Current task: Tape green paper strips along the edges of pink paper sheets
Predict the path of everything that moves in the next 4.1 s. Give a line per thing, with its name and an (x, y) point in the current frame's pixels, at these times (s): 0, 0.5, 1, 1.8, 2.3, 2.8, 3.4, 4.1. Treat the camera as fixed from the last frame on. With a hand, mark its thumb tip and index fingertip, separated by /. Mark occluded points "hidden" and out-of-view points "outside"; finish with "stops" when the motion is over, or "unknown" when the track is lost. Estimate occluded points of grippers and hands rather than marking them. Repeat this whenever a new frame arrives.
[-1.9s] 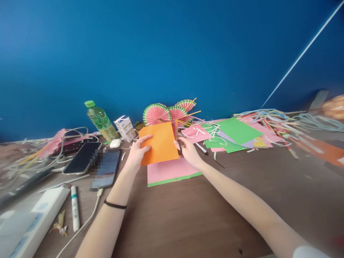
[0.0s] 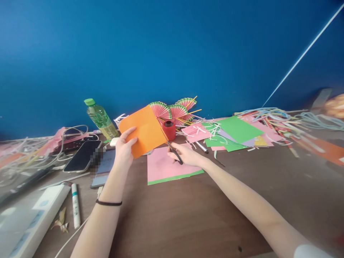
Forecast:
orange paper sheet: (142, 131) (142, 131) (143, 132) (143, 132) (140, 132) (147, 142) (154, 146) (155, 147)
black-handled scissors: (173, 150) (173, 150) (173, 150) (173, 149) (175, 151) (180, 154) (180, 156) (179, 158)
left hand: (138, 138)/(134, 128) (138, 138)/(134, 129) (138, 138)/(134, 129) (138, 139)/(134, 129) (136, 139)/(131, 129) (142, 144)/(142, 135) (148, 147)/(149, 139) (149, 148)/(150, 140)
right hand: (167, 155)/(170, 154) (167, 155)/(170, 154) (166, 154)/(171, 153) (167, 154)/(172, 153) (169, 158)/(175, 157) (181, 161)/(184, 162) (180, 165)/(182, 167) (181, 167)/(182, 168)

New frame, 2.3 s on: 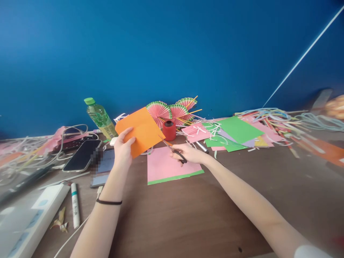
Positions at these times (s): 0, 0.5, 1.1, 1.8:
orange paper sheet: (140, 132) (148, 141) (154, 146) (155, 147)
black-handled scissors: (175, 151) (181, 153) (180, 156) (179, 158)
left hand: (136, 138)/(132, 129) (142, 144)/(142, 135) (148, 147)/(149, 138) (149, 147)/(151, 139)
right hand: (169, 158)/(175, 157) (181, 161)/(184, 162) (180, 165)/(182, 167) (181, 167)/(182, 167)

